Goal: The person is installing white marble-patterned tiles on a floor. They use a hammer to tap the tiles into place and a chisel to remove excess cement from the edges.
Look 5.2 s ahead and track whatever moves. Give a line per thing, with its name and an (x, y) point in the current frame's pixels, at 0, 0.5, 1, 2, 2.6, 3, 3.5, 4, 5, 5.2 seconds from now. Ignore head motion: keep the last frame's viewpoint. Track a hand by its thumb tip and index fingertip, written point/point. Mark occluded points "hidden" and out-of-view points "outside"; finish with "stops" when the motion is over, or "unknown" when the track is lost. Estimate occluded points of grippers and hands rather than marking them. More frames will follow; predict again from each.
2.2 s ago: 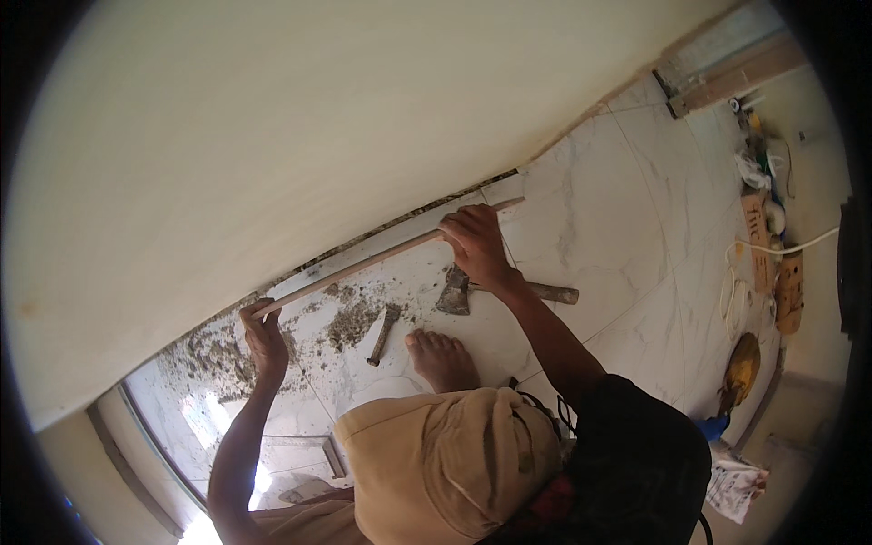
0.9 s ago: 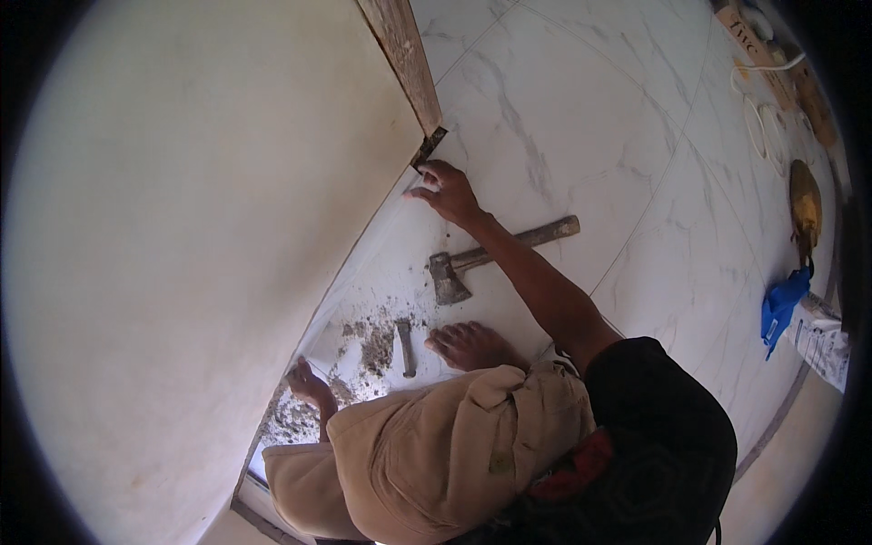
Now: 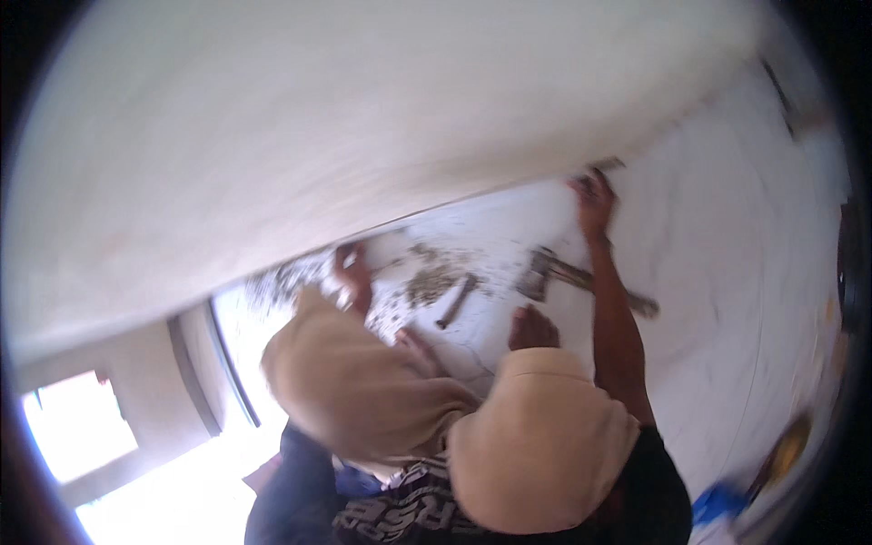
left hand: (361, 255)/(351, 251) (388, 254)/(364, 249) (386, 251)/(366, 246) (370, 243)/(353, 249) (411, 222)/(354, 246) (418, 226)/(354, 245) (416, 225)/(352, 245) (411, 224)/(349, 242) (403, 232)/(345, 245) (372, 251)/(324, 254)
right hand: (575, 181)/(582, 173) (586, 179)/(590, 172) (587, 177)/(592, 168) (577, 183)/(582, 179) (585, 180)/(592, 175) (581, 178)/(595, 163) (592, 178)/(602, 164) (591, 177)/(602, 170) (552, 185)/(573, 173) (541, 192)/(566, 177)

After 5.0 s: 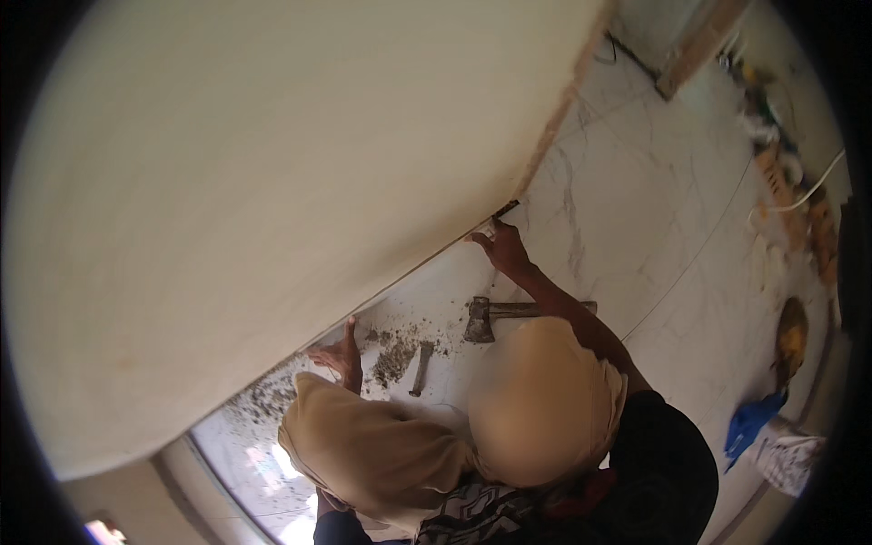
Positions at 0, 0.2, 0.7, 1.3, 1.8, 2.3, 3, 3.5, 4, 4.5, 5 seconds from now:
long white marble-patterned tile strip: (413, 281) (392, 294) (385, 310) hidden hidden (386, 309) (399, 282) (379, 279) (376, 268) (379, 273) (384, 272)
left hand: (348, 323)/(299, 349) (325, 348)/(283, 362) (305, 381)/(273, 394) (307, 402)/(279, 414) (305, 391)/(280, 398) (305, 362)/(286, 359) (336, 351)/(308, 349) (332, 331)/(301, 342) (320, 323)/(303, 340) stops
right hand: (462, 240)/(477, 223) (454, 249)/(472, 229) (455, 253)/(476, 231) (458, 264)/(477, 238) (461, 269)/(476, 243) (457, 254)/(474, 231) (466, 233)/(482, 217) (474, 221)/(493, 207) (476, 213)/(496, 198) (481, 210)/(501, 204) (482, 213)/(499, 206)

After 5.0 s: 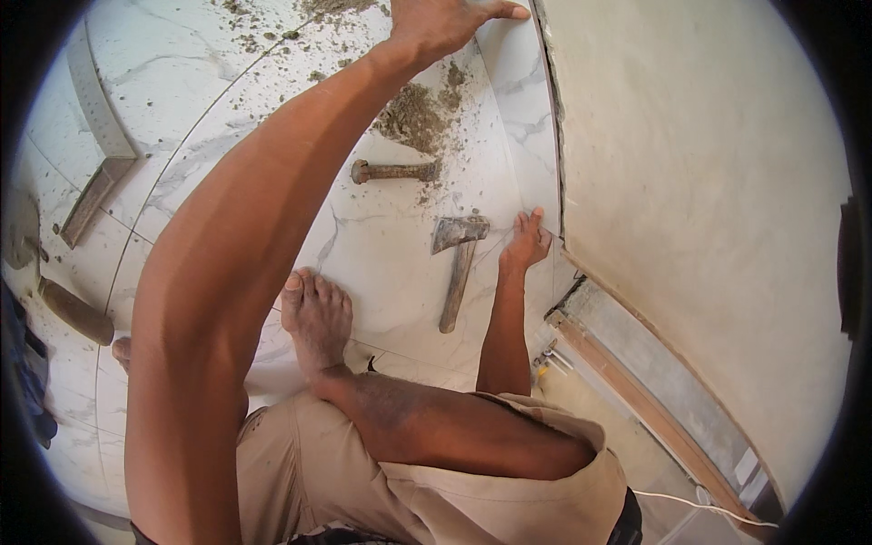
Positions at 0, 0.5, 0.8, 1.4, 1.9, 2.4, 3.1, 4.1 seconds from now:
long white marble-patterned tile strip: (530, 116) (531, 122) (524, 130) (500, 113) (501, 114) (434, 153) (347, 179) (291, 212)
left hand: (512, 10)/outside (509, 11)/outside (498, 11)/outside (466, 9)/outside (466, 5)/outside outside (295, 3)/outside (174, 84)/(133, 75)
right hand: (537, 211)/(535, 223) (538, 209)/(536, 220) (524, 217)/(525, 228) (522, 209)/(532, 212) (518, 206)/(529, 210) (470, 261)/(471, 270) (408, 288)/(411, 301) (450, 243)/(454, 244)

